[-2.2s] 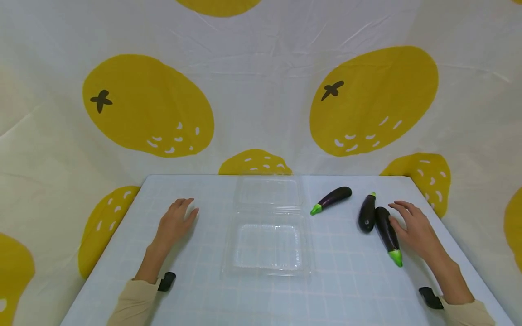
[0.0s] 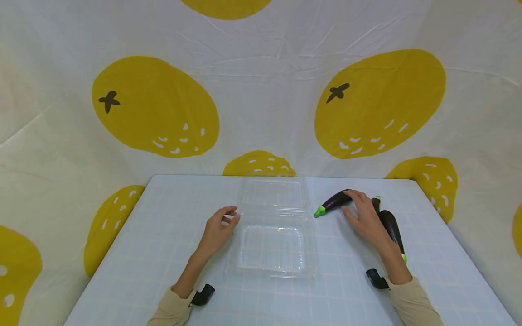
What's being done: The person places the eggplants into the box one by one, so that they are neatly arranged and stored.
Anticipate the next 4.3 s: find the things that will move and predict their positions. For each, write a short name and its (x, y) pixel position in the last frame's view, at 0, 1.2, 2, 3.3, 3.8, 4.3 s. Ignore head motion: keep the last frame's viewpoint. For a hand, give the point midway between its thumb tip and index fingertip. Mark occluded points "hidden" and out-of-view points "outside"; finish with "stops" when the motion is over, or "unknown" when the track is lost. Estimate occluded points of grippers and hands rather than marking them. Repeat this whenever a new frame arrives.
dark purple eggplant with green stem: (335, 201) (334, 201) (335, 203) (334, 212) (333, 212) (324, 215)
right hand: (345, 202) (332, 204) (334, 204) (331, 208) (329, 209) (320, 210)

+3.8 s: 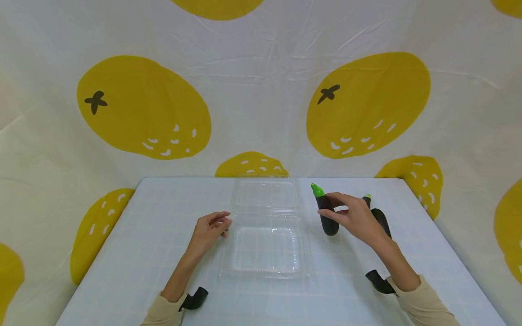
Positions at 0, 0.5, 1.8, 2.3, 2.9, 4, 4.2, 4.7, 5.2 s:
dark purple eggplant with green stem: (326, 211) (317, 215) (278, 241) (269, 250) (262, 257) (263, 262) stops
right hand: (322, 208) (313, 209) (269, 238) (259, 249) (252, 255) (256, 253) (262, 247) (278, 232) (297, 224)

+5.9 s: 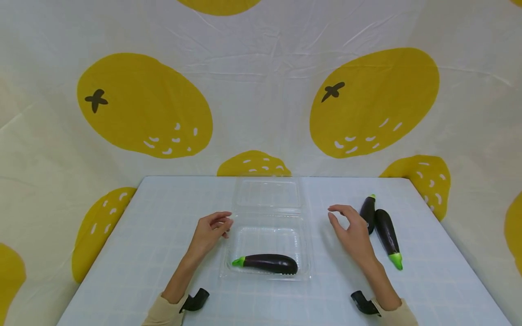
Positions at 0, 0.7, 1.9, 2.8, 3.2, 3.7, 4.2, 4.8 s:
dark purple eggplant with light green stem: (368, 213) (368, 213) (365, 211) (353, 213) (353, 216) (350, 216) (341, 215) (323, 212)
right hand: (330, 214) (358, 207) (364, 210) (356, 216) (355, 217) (351, 216) (341, 215) (325, 213)

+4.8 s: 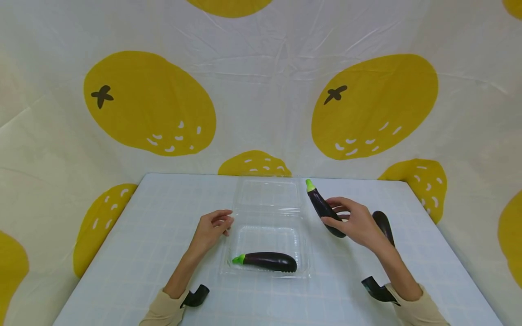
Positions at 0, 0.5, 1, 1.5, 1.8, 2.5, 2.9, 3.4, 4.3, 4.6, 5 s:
dark purple eggplant with light green stem: (325, 210) (306, 212) (288, 216) (277, 226) (272, 231) (270, 239) (268, 244) (270, 242) stops
right hand: (325, 212) (306, 215) (288, 221) (276, 231) (274, 237) (271, 244) (269, 243) (273, 242) (309, 229) (324, 228) (346, 228)

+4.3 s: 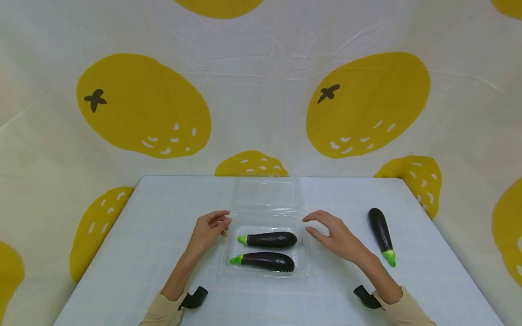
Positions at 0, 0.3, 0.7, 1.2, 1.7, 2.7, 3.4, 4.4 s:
right hand: (305, 228) (320, 226) (342, 226) (364, 228) (382, 231) (382, 240) (377, 239) (373, 229)

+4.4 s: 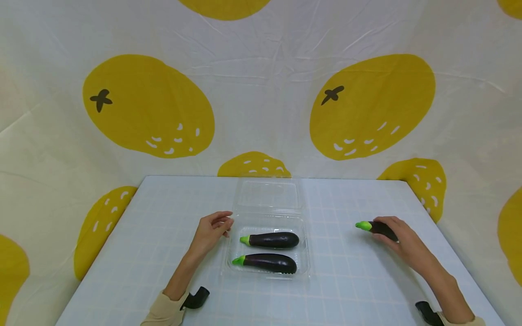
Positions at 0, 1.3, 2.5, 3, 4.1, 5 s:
dark purple eggplant with green stem: (380, 229) (360, 224) (322, 213) (304, 209) (277, 217) (268, 225)
right hand: (376, 231) (359, 219) (321, 209) (302, 208) (274, 221) (268, 231)

